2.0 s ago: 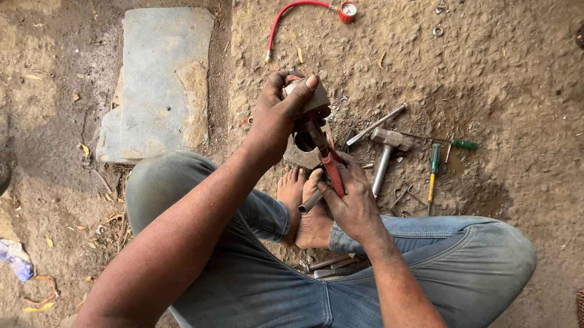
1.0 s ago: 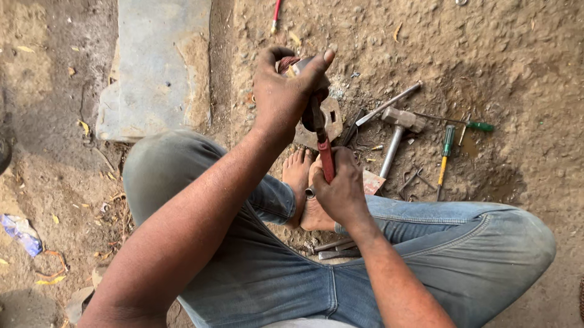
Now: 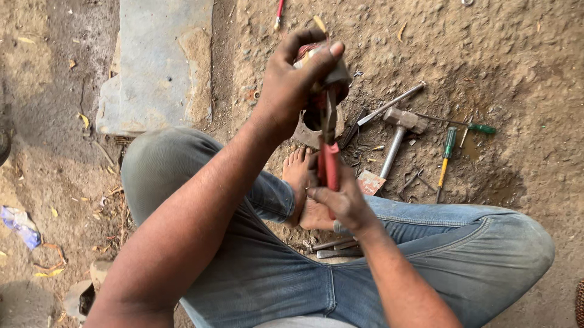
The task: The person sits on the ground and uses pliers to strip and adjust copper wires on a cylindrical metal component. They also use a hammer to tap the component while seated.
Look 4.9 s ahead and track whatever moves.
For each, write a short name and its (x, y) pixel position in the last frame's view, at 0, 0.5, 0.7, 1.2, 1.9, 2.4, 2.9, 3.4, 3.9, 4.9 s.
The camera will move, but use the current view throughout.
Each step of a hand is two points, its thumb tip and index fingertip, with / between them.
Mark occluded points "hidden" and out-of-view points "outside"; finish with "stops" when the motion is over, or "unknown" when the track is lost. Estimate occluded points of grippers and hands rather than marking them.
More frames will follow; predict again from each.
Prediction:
cylindrical metal stator with copper windings: (325, 71) (322, 78) (323, 82) (316, 75) (312, 71) (335, 81) (349, 82) (341, 66) (350, 61) (391, 97)
red-handled pliers: (329, 148) (324, 150) (327, 146) (325, 140) (328, 139) (321, 163) (330, 163) (339, 140) (356, 132) (383, 149)
left hand: (333, 55)/(317, 39) (327, 55)/(323, 50) (330, 65)/(323, 56) (326, 50)/(320, 50) (332, 48)/(319, 46) (335, 49)/(351, 46) (353, 45)/(367, 42) (359, 39)/(350, 40) (366, 45)/(335, 35) (325, 7)/(383, 71)
right hand: (309, 194)/(309, 168) (311, 181)/(306, 155) (318, 177)/(314, 149) (317, 165)/(313, 145) (309, 163)/(314, 159) (303, 213)/(298, 175) (314, 213)/(303, 179) (320, 165)/(321, 158) (334, 159)/(352, 146) (383, 152)/(389, 137)

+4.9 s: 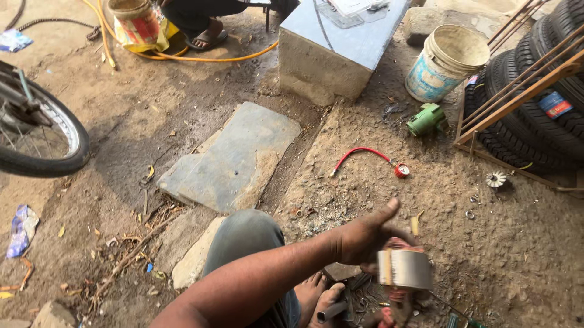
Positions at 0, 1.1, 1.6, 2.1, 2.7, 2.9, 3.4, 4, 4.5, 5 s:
cylindrical metal stator with copper windings: (404, 269) (381, 166) (367, 164) (407, 210) (403, 270) (382, 235) (369, 221) (379, 240) (379, 246) (384, 257)
red-handled pliers: (389, 314) (416, 287) (422, 280) (427, 272) (435, 286) (427, 290) (349, 308) (369, 290) (371, 295) (367, 308)
left hand: (390, 199)/(414, 249) (390, 167)/(376, 166) (377, 165)/(356, 164) (416, 222)/(404, 211) (415, 278)/(397, 250) (390, 226)/(384, 210) (359, 191)/(384, 203) (381, 225)/(378, 226) (385, 234)/(379, 228) (387, 248)/(387, 231)
right hand: (388, 317)/(396, 304) (389, 225)/(392, 209) (378, 178)/(382, 162) (412, 253)/(415, 235) (406, 307)/(421, 274) (403, 314)/(418, 279) outside/(335, 299) (360, 310)/(352, 291) (359, 316)/(352, 296) outside/(342, 327)

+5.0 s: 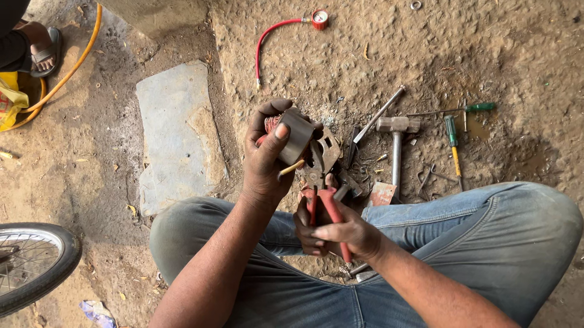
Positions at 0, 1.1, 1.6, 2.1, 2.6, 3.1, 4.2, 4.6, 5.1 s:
cylindrical metal stator with copper windings: (293, 136) (287, 131) (285, 136) (292, 140) (292, 140) (282, 135) (283, 132) (280, 131) (277, 130)
red-handled pliers: (318, 190) (314, 195) (314, 202) (320, 192) (320, 197) (303, 182) (303, 185) (305, 182) (311, 198)
left hand: (281, 129)/(284, 105) (266, 118)/(282, 104) (268, 126)/(286, 103) (273, 126)/(295, 108) (274, 125)/(297, 109) (261, 117)/(281, 103) (269, 111)/(283, 107) (257, 110)/(274, 101) (257, 114)/(272, 88)
right hand: (322, 237)/(308, 222) (320, 236)/(304, 213) (331, 243)/(301, 208) (335, 238)/(304, 200) (320, 245)/(311, 227) (302, 206)/(302, 198) (308, 209)/(307, 196) (312, 209)/(307, 194) (323, 241)/(295, 204)

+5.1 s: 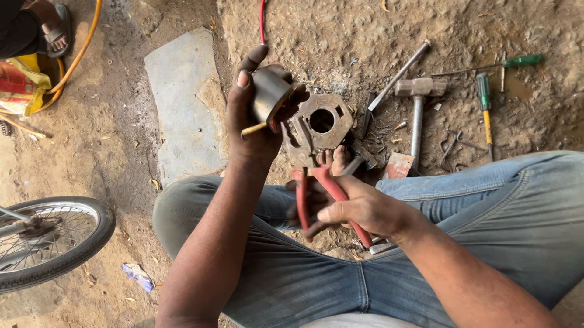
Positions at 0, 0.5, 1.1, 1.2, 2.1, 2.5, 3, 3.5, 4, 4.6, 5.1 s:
cylindrical metal stator with copper windings: (269, 97) (282, 103) (283, 108) (283, 107) (293, 121) (292, 102) (285, 103) (278, 99) (302, 109) (295, 107) (298, 106)
red-handled pliers: (311, 171) (318, 166) (313, 172) (309, 168) (312, 193) (314, 158) (311, 177) (323, 158) (328, 163) (329, 167) (333, 163)
left hand: (243, 79)/(263, 48) (266, 91)/(276, 51) (263, 92)/(282, 70) (259, 91)/(280, 71) (272, 112)/(304, 76) (286, 83)/(282, 69) (270, 88)/(283, 60) (244, 69)/(271, 67) (283, 84)/(307, 72) (268, 85)/(300, 68) (275, 83)/(306, 75)
right hand: (323, 217)/(295, 177) (338, 207)/(296, 187) (301, 205)/(302, 208) (294, 195)/(290, 179) (305, 232)/(307, 225) (311, 176)/(314, 174) (315, 222)/(311, 213) (318, 191)/(309, 165) (326, 200)/(315, 179) (322, 196)/(309, 168) (321, 198)/(322, 187)

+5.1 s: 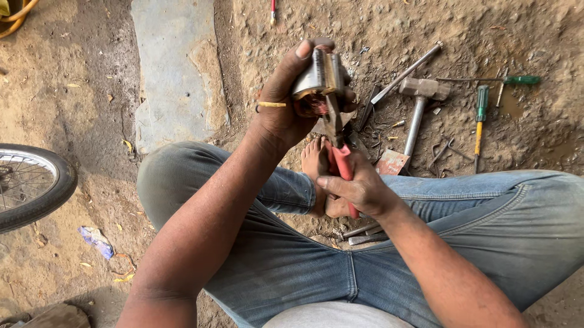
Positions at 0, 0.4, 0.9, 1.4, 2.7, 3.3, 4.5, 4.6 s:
cylindrical metal stator with copper windings: (318, 80) (316, 76) (329, 98) (324, 148) (292, 60) (305, 66) (295, 76) (298, 78)
red-handled pliers: (339, 149) (328, 138) (382, 142) (384, 134) (338, 133) (328, 131) (319, 135) (318, 140)
left hand: (301, 49)/(331, 48) (304, 44)/(311, 46) (298, 77)/(338, 57) (353, 163)/(350, 146) (243, 22)/(319, 40) (263, 31)/(318, 47) (279, 43)/(289, 51) (280, 42)/(296, 48)
right hand: (321, 183)/(323, 172) (317, 147)/(326, 145) (361, 153)/(358, 139) (385, 132)/(414, 123) (330, 164)/(331, 142) (328, 169)/(323, 144) (316, 157)/(328, 132) (312, 163)/(317, 147)

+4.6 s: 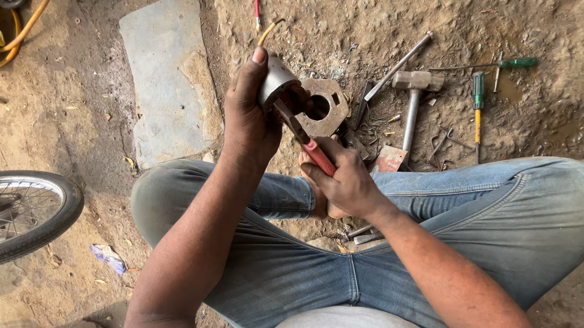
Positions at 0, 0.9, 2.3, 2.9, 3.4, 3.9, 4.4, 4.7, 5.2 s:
cylindrical metal stator with copper windings: (278, 85) (286, 87) (290, 83) (271, 73) (272, 75) (264, 69) (273, 67) (280, 69) (281, 77)
red-handled pliers: (308, 144) (305, 148) (311, 151) (303, 141) (335, 123) (318, 135) (310, 138) (311, 131) (311, 141)
left hand: (254, 51)/(275, 54) (266, 63)/(280, 57) (277, 66)/(285, 44) (244, 45)/(260, 28) (237, 44)/(267, 32) (228, 40)/(261, 33) (258, 43)/(260, 35) (271, 47)/(270, 43) (270, 60)/(270, 18)
right hand: (303, 167)/(308, 151) (302, 179)/(293, 178) (311, 186)/(295, 204) (310, 177)/(300, 168) (332, 150)/(341, 137) (319, 167)/(315, 150) (309, 172)/(308, 149) (307, 165)/(306, 149) (330, 173)/(309, 179)

